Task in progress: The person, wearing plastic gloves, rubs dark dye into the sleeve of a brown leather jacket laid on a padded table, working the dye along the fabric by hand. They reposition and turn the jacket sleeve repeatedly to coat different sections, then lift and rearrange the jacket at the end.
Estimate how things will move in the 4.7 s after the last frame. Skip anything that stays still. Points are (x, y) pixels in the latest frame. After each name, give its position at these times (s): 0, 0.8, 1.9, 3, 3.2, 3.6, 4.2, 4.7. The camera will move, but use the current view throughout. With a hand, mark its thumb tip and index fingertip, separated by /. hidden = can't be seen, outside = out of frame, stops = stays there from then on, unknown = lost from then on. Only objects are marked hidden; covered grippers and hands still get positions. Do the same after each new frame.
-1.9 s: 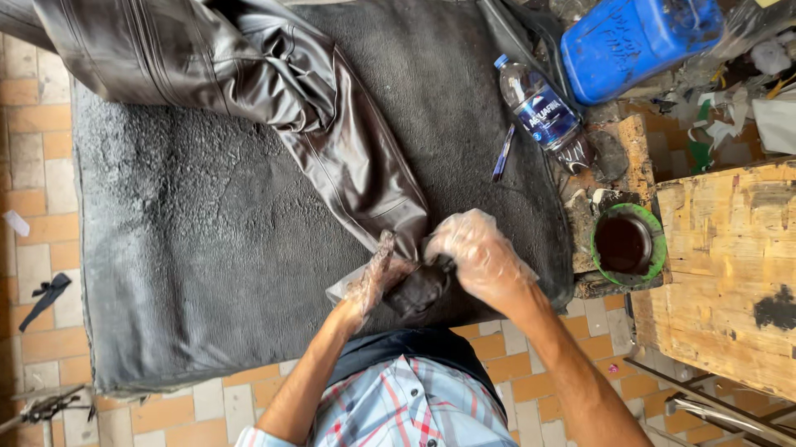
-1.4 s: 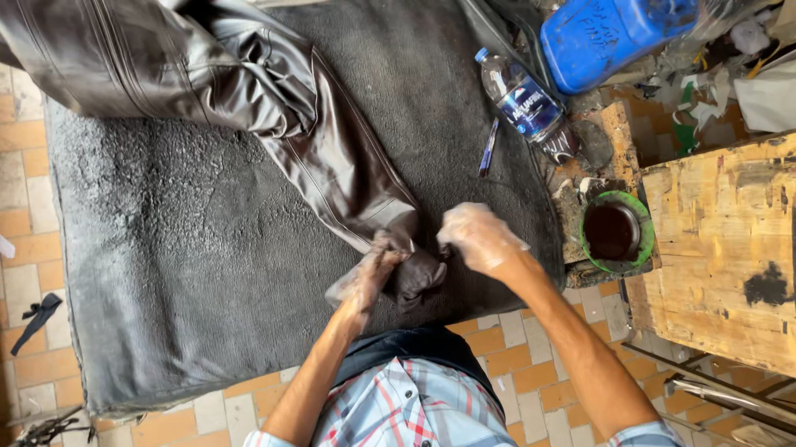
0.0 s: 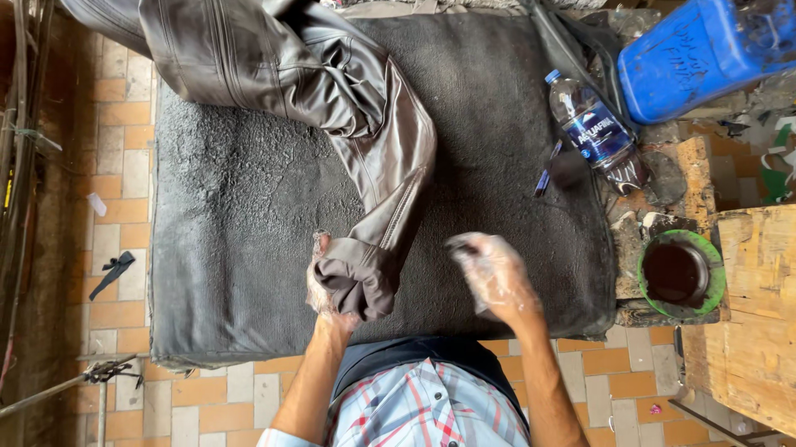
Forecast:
brown leather jacket: (330, 89) (335, 97) (340, 97) (358, 116) (363, 135) (376, 160) (374, 142) (353, 120)
left hand: (335, 240)/(362, 238) (342, 244)/(348, 259) (402, 267)/(413, 255) (390, 364)/(392, 343) (388, 385)/(390, 372) (401, 397)/(404, 385) (416, 367)/(419, 347) (459, 349)/(444, 311)
right hand: (462, 259)/(457, 244) (411, 277)/(397, 263) (499, 266)/(483, 253) (467, 355)/(482, 348) (469, 373)/(484, 371) (481, 375)/(499, 377) (491, 337)/(505, 327) (541, 309)/(545, 292)

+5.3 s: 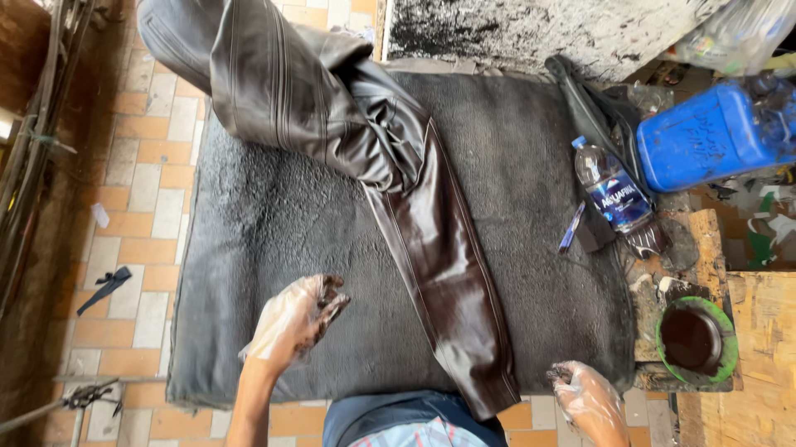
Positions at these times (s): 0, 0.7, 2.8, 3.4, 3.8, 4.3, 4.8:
brown leather jacket: (361, 143) (345, 124) (273, 41) (327, 216) (345, 223) (346, 231) (381, 231)
left hand: (343, 301)/(334, 284) (259, 90)/(224, 85) outside (322, 363)/(336, 344) (388, 362)/(360, 348) (319, 311)/(307, 286) (518, 345)/(503, 342)
right hand: (558, 384)/(561, 369) (543, 406)/(546, 400) (550, 409)/(551, 420) (546, 359)/(548, 357) (499, 229)/(502, 240) (552, 321)/(574, 306) (557, 368)/(571, 361)

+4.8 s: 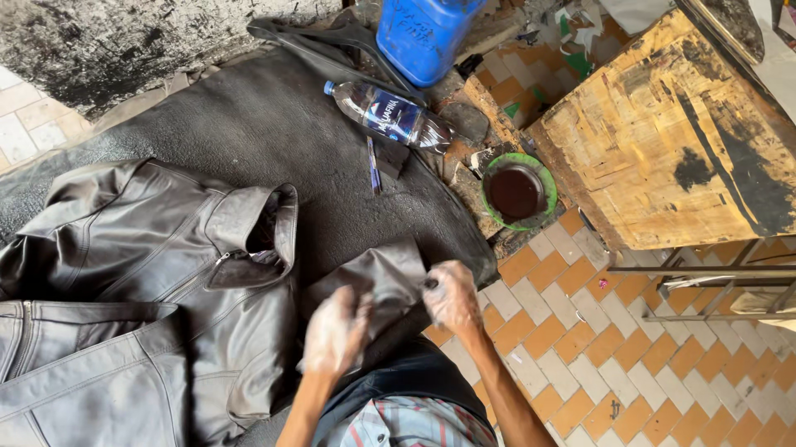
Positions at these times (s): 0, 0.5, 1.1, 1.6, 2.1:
brown leather jacket: (162, 298) (160, 302) (174, 304) (173, 310) (177, 321)
left hand: (364, 302)/(356, 307) (379, 313)/(382, 305) (365, 338)/(359, 321) (378, 335)/(374, 325) (405, 329)/(400, 322)
right hand: (426, 288)/(432, 275) (419, 311)/(418, 287) (405, 329)/(389, 297) (426, 249)/(411, 228) (403, 184)/(398, 147)

